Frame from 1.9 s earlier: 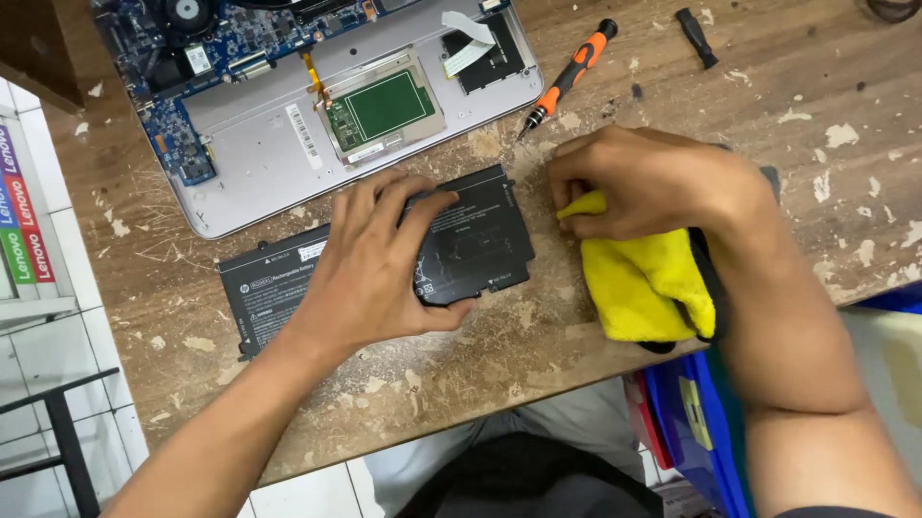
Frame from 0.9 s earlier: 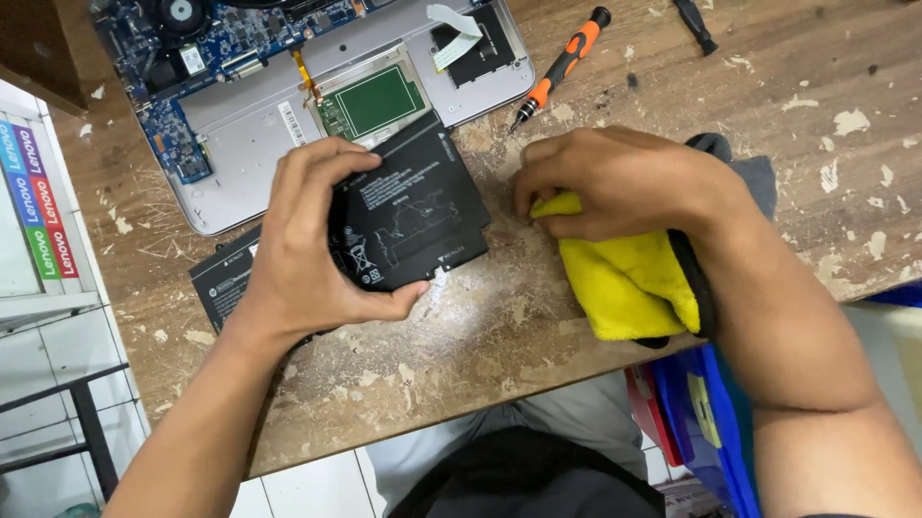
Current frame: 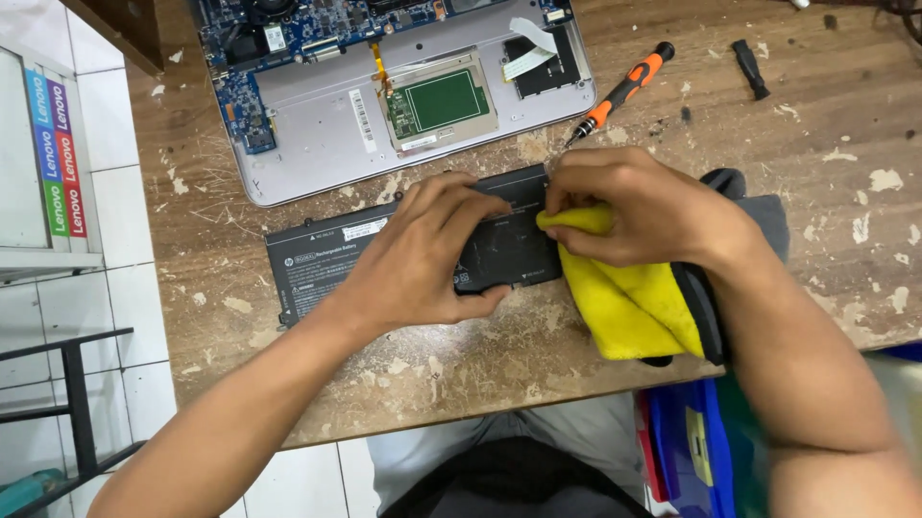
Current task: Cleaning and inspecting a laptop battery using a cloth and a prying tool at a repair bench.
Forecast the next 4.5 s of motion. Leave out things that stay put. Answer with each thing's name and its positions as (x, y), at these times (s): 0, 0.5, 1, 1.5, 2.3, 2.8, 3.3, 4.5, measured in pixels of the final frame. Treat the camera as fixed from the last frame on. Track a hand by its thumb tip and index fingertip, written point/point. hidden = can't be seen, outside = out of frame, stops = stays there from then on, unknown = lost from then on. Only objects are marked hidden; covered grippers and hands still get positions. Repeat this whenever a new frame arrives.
yellow and grey microfiber cloth: (651, 283) (653, 284) (654, 283) (645, 289) (650, 276) (664, 292) (664, 279) (665, 268)
left hand: (508, 294)/(500, 211) (502, 303)/(486, 194) (501, 305)/(490, 206) (502, 308)/(497, 211) (506, 308)/(495, 215) (505, 311)/(494, 215) (509, 308)/(494, 217) (505, 307)/(483, 220)
right hand: (553, 230)/(555, 218) (571, 235)/(560, 219) (569, 219)/(560, 210) (554, 233)/(544, 226) (559, 211)/(549, 199) (578, 233)/(571, 230) (584, 207)/(583, 206) (572, 186)/(591, 191)

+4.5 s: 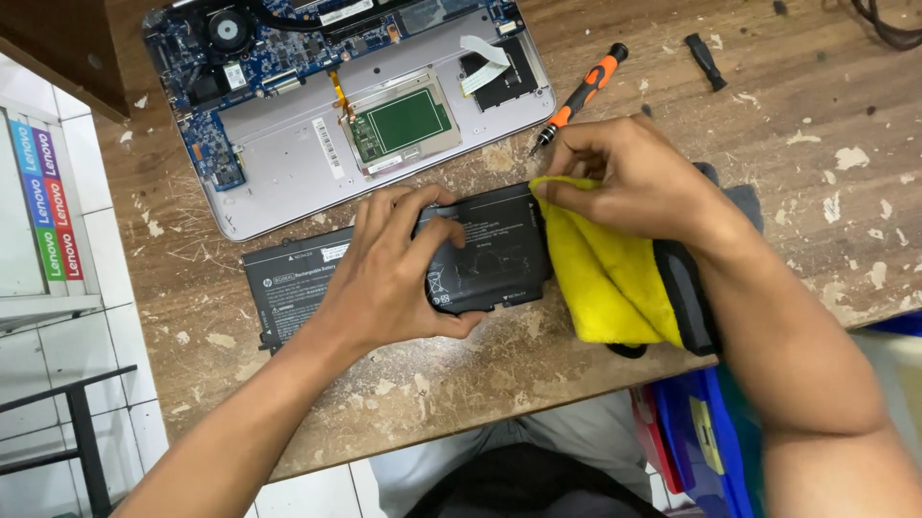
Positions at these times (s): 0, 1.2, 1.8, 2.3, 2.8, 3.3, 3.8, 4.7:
right hand: (538, 192)/(557, 196) (538, 207)/(555, 206) (530, 194)/(548, 194) (537, 203)/(544, 202) (545, 199)/(573, 160) (540, 191)/(568, 166) (548, 201)/(580, 166) (551, 180)/(577, 154)

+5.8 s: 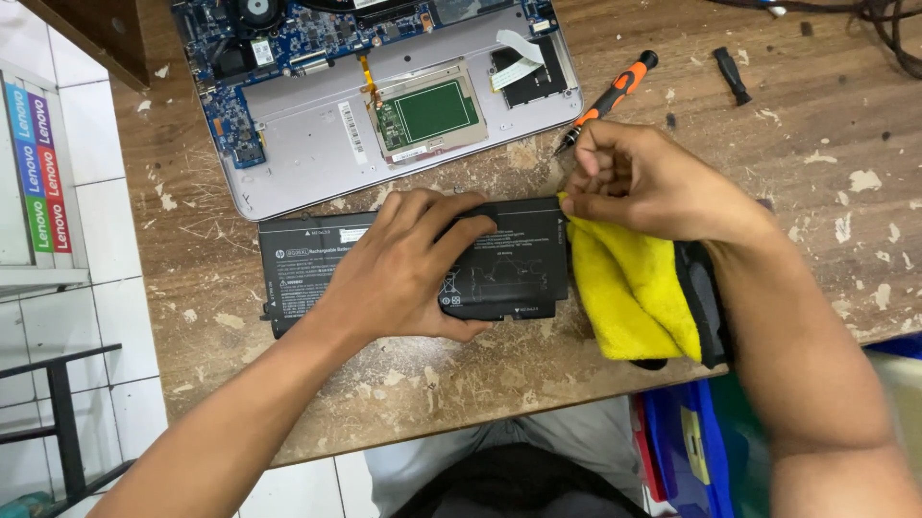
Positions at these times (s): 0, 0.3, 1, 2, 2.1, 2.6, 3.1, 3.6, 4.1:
black laptop battery: (413, 272) (408, 263) (406, 260) (410, 262) (412, 262) (398, 256) (400, 258) (402, 261) (408, 262)
left hand: (494, 324)/(486, 224) (489, 317)/(476, 214) (490, 310)/(472, 212) (497, 325)/(479, 222) (496, 327)/(481, 223) (490, 305)/(468, 211) (490, 306)/(471, 213) (491, 313)/(474, 216) (493, 316)/(479, 218)
right hand: (568, 209)/(594, 184) (580, 188)/(616, 160) (569, 177)/(575, 171) (578, 199)/(609, 164) (581, 198)/(611, 164) (601, 180)/(629, 147) (570, 192)/(607, 165) (569, 198)/(602, 168) (577, 204)/(604, 168)

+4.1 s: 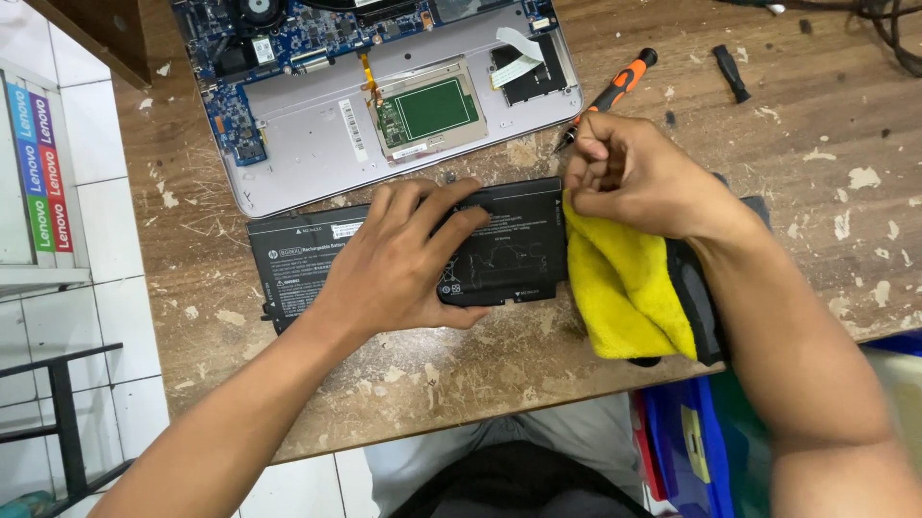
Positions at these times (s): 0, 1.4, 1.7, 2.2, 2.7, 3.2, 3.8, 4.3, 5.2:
black laptop battery: (409, 259) (412, 246) (411, 242) (409, 241) (410, 242) (408, 243) (401, 240) (399, 240) (406, 250)
left hand: (494, 313)/(479, 215) (488, 321)/(473, 205) (485, 315)/(477, 199) (485, 317)/(477, 200) (482, 313)/(477, 203) (478, 313)/(476, 203) (474, 308)/(471, 198) (473, 308)/(470, 197) (480, 324)/(480, 209)
right hand: (577, 201)/(605, 165) (566, 207)/(572, 200) (572, 199)/(577, 197) (583, 225)/(569, 201) (564, 222)/(560, 199) (570, 239)/(569, 225) (561, 243)/(561, 229) (557, 238)/(556, 222) (556, 216)/(559, 204)

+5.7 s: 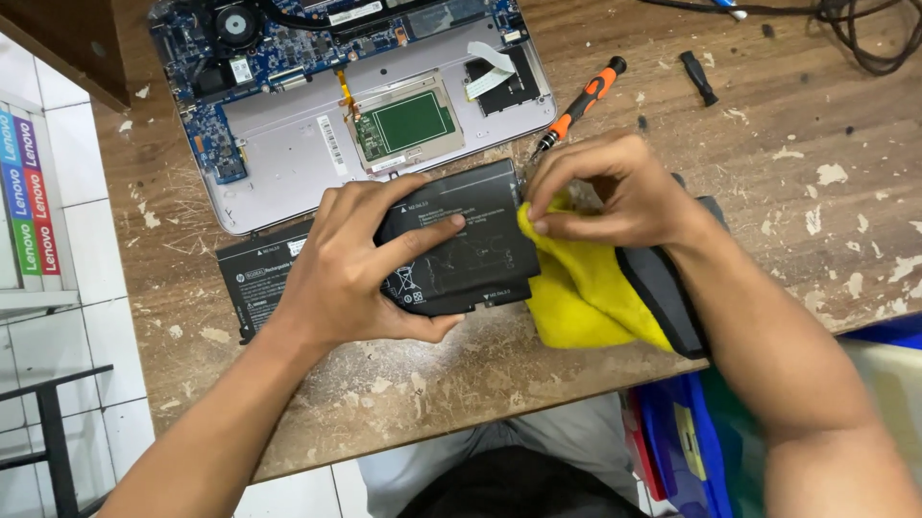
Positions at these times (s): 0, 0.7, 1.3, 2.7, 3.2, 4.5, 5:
black laptop battery: (382, 259) (383, 261) (381, 260) (376, 252) (377, 252) (364, 249) (364, 249)
yellow and grey microfiber cloth: (617, 275) (617, 274) (614, 273) (607, 252) (605, 266) stops
left hand: (462, 322)/(456, 222) (462, 330)/(458, 234) (465, 325)/(457, 230) (461, 316)/(445, 217) (464, 315)/(445, 216) (455, 283)/(424, 190) (460, 271)/(423, 181)
right hand: (533, 233)/(532, 219) (532, 221)/(534, 209) (534, 226)/(536, 216) (533, 175)/(539, 154) (536, 229)/(535, 217) (528, 243)/(540, 230) (509, 204)/(535, 205)

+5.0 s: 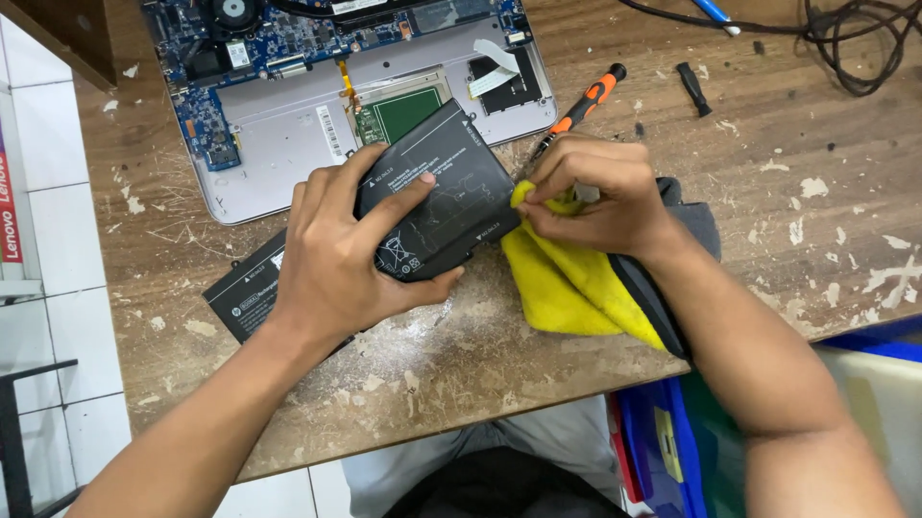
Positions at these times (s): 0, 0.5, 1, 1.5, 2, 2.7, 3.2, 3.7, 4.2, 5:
right hand: (511, 205)/(537, 206) (514, 220)/(529, 216) (516, 212)/(533, 210) (518, 198)/(527, 195) (521, 212)/(535, 201) (514, 205)/(528, 211) (530, 186)/(547, 191) (508, 217)/(519, 212) (511, 214)/(522, 210) (521, 196)/(535, 196)

